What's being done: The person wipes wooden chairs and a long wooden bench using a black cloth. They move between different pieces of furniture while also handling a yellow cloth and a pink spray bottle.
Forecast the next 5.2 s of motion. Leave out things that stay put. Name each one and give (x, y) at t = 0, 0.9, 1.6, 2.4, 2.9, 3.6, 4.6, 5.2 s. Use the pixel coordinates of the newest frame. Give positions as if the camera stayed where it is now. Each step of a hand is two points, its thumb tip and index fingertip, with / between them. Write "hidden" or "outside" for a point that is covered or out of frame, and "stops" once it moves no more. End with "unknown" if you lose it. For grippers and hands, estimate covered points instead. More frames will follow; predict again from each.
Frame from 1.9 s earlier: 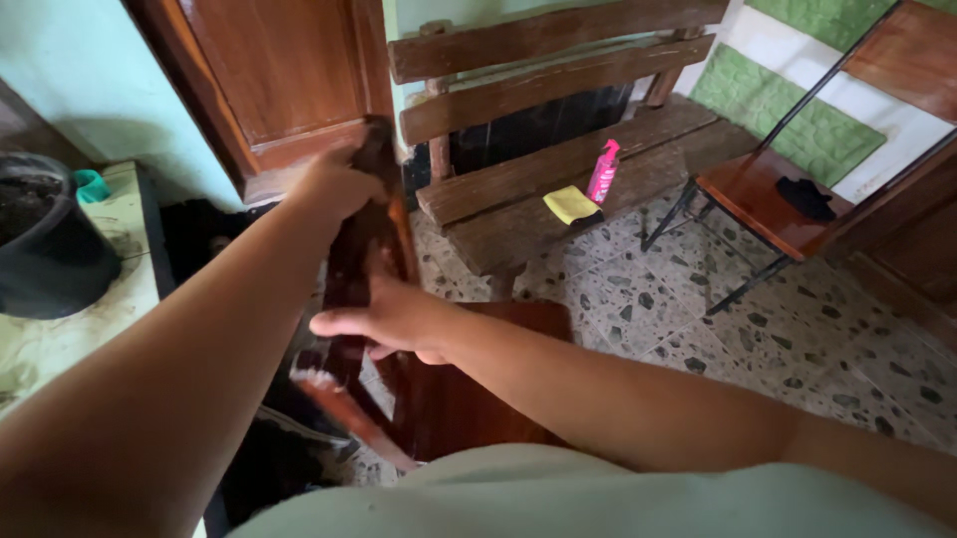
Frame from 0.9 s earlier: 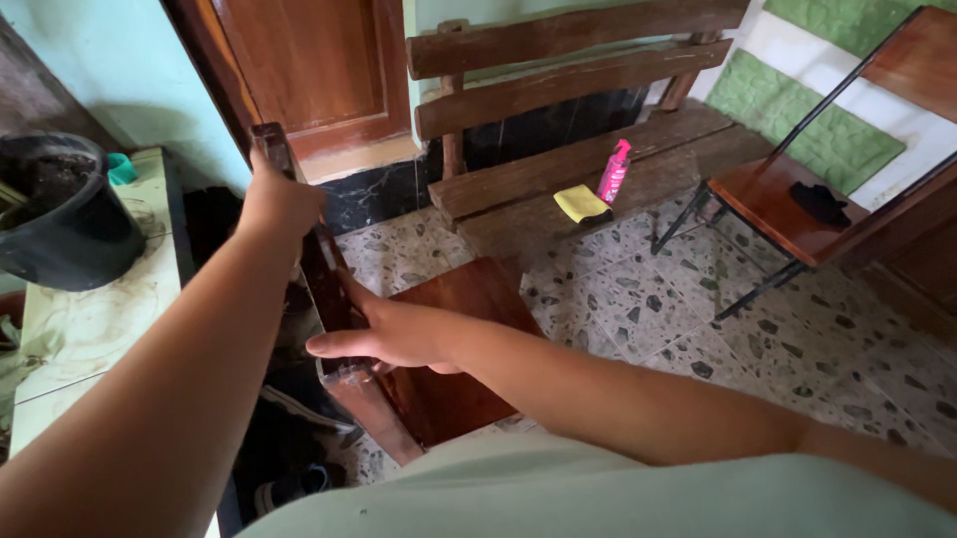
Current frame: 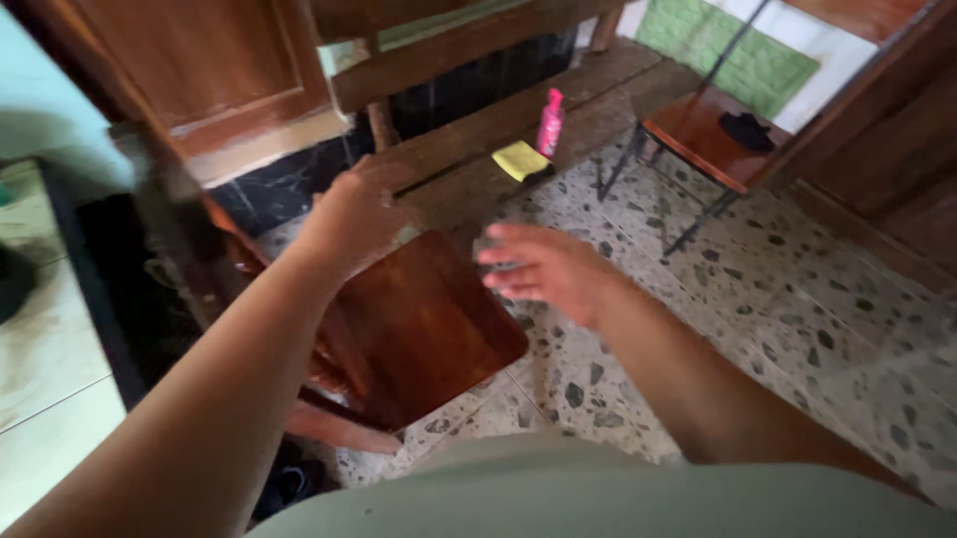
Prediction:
yellow cloth: (520, 160) (520, 160) (520, 160) (520, 160) (520, 160) (548, 172) (541, 85) (545, 70)
pink spray bottle: (550, 124) (550, 124) (550, 124) (550, 124) (550, 124) (572, 108) (565, 62) (535, 58)
left hand: (412, 220)/(407, 178) (650, 186)/(641, 180) (637, 106)/(628, 104) (568, 32)/(562, 36) (537, 93)/(513, 99) (543, 168)/(527, 157) (533, 90)/(519, 95) (533, 72)/(510, 80)
right hand: (510, 241)/(495, 227) (793, 196)/(756, 200) (742, 87)/(720, 97) (636, 12)/(622, 22) (570, 60)/(562, 66) (571, 88)/(565, 82) (567, 36)/(559, 33) (544, 17)/(530, 16)

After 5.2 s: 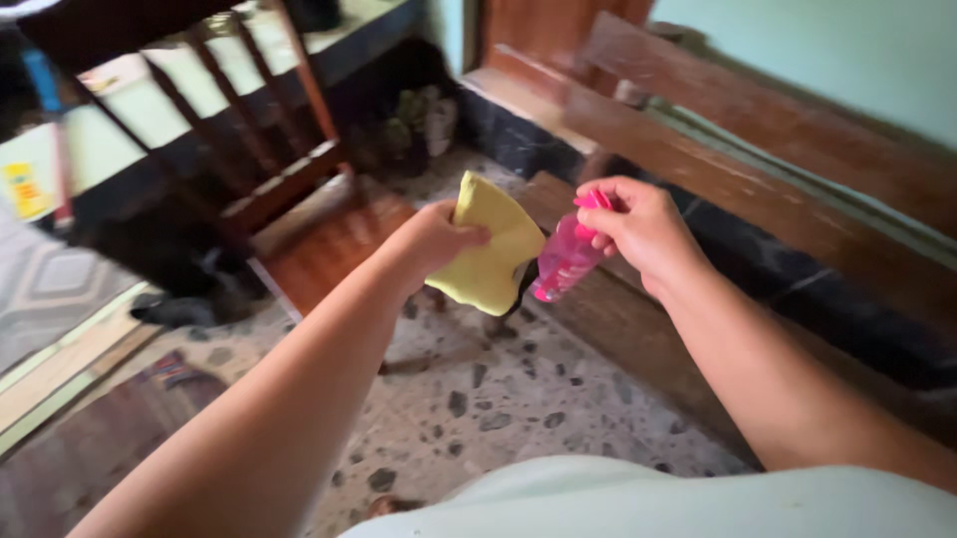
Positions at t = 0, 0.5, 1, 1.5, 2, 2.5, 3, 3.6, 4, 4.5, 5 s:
yellow cloth: (490, 247) (201, 160) (55, 31) outside outside (85, 56) (22, 25) outside hidden hidden hidden
pink spray bottle: (570, 251) (353, 182) (217, 92) (133, 27) (148, 25) (180, 65) (176, 74) (176, 74) (176, 74) hidden hidden
left hand: (491, 237)/(487, 220) (200, 143)/(199, 128) (39, 3)/(22, 1) outside outside (108, 79)/(116, 92) (97, 53)/(103, 54) (150, 119)/(160, 141) (257, 133)/(286, 178) (351, 300)/(388, 370) outside
right hand: (582, 214)/(579, 197) (304, 120)/(303, 105) outside outside outside outside outside (120, 67)/(185, 87) (158, 247)/(287, 267) outside outside

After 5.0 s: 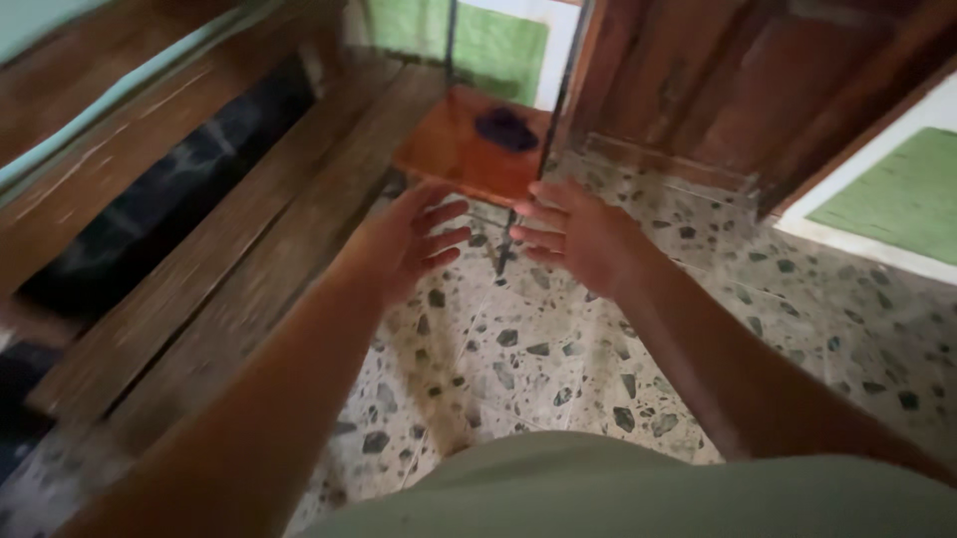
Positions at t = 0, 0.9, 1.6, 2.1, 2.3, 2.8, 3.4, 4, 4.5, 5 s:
black cloth: (507, 129) (507, 129) (507, 129) (507, 129) (507, 129) (506, 139) (424, 60) (338, 59) (304, 12) (289, 1)
left hand: (428, 186)/(451, 191) (519, 33)/(527, 44) outside outside (466, 3)/(471, 11) (460, 23)/(464, 30) (411, 24)/(414, 45) (314, 27)/(327, 40) (227, 5)/(241, 32) outside
right hand: (557, 182)/(532, 194) (615, 43)/(591, 57) (559, 5)/(547, 19) (516, 43)/(517, 48) (499, 67)/(497, 66) (506, 114)/(493, 117) (439, 12)/(420, 22) (349, 18)/(325, 13) outside outside

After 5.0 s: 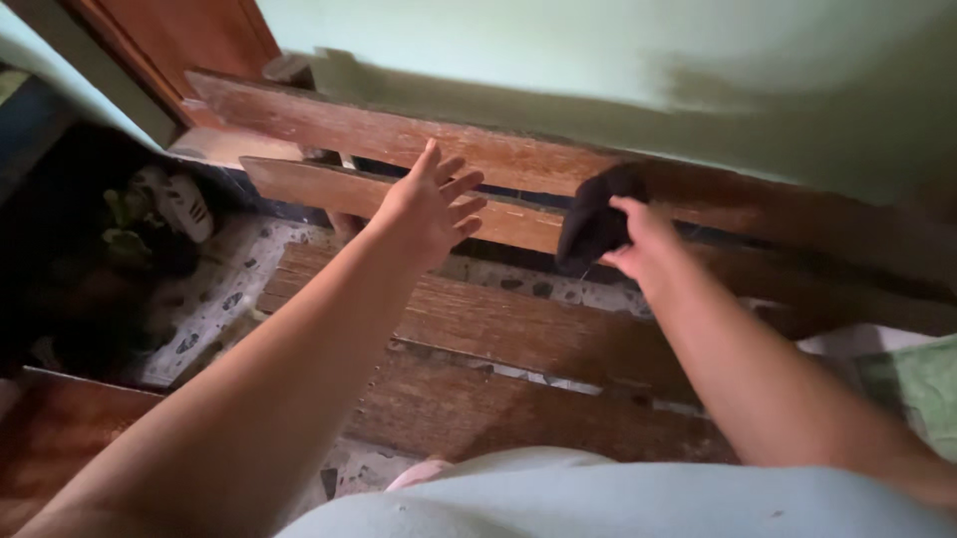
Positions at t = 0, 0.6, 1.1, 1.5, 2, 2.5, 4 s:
black cloth: (597, 220) (578, 197) (647, 197) (645, 195) (602, 192) (759, 226) (577, 185)
left hand: (432, 145)/(463, 159) (456, 125)/(483, 142) (436, 120)/(465, 137) (435, 125)/(462, 142) (434, 130)/(462, 145) (440, 134)/(465, 151) (411, 121)/(437, 137)
right hand: (613, 199)/(608, 198) (614, 162)/(584, 160) (681, 161)/(646, 157) (675, 159)/(644, 156) (613, 162)/(601, 154) (777, 186)/(760, 185) (588, 161)/(579, 156)

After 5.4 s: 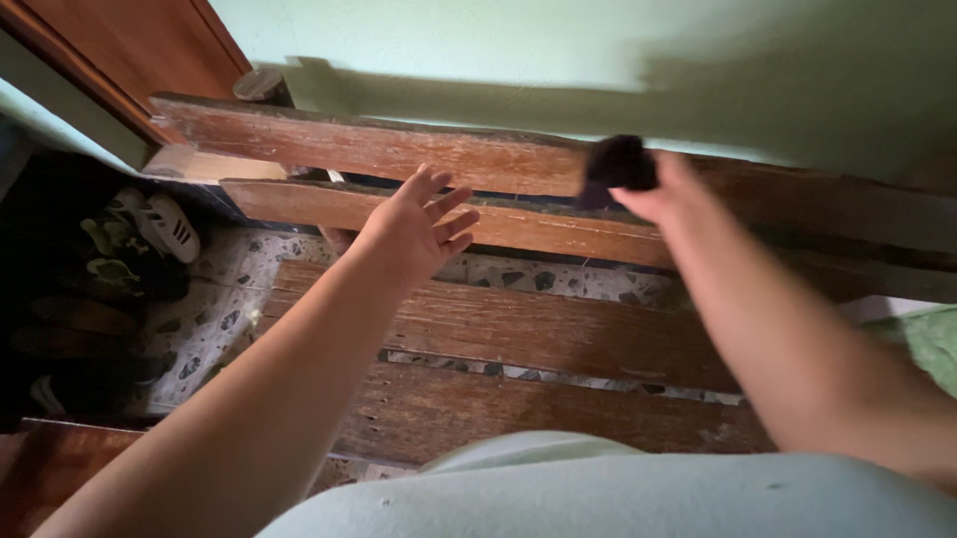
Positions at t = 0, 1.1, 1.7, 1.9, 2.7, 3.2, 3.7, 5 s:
black cloth: (616, 169) (578, 223) (664, 202) (775, 202) (588, 169) (698, 181) (587, 163) (360, 155)
left hand: (423, 172)/(450, 178) (445, 179)/(472, 187) (453, 189)/(477, 197) (446, 190)/(471, 199) (449, 194)/(475, 200) (443, 201)/(467, 207) (422, 201)/(448, 207) (228, 211)/(267, 217)
right hand: (652, 149)/(632, 152) (601, 204)/(582, 207) (702, 183)/(685, 186) (782, 179)/(764, 179) (627, 161)/(609, 162) (704, 161)/(728, 169) (618, 155)/(598, 155) (375, 132)/(366, 135)

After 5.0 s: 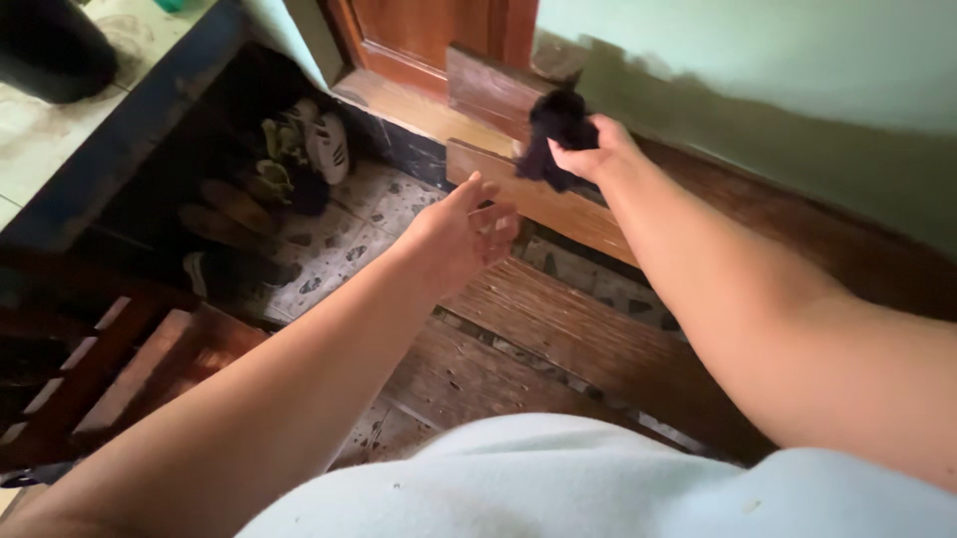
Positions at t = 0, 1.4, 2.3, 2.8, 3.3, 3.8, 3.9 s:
black cloth: (556, 134) (633, 152) (876, 246) (783, 195) outside outside (955, 227)
left hand: (475, 178)/(497, 190) (535, 157)/(552, 169) (608, 169)/(621, 182) (692, 192)/(697, 202) (757, 203)/(756, 211) (858, 212)/(846, 221) (884, 210)/(869, 219)
right hand: (583, 115)/(570, 115) (607, 160)/(603, 133) (856, 238)/(862, 196) (764, 211)/(754, 159) outside (950, 249)/(955, 193) (924, 240)/(927, 179)

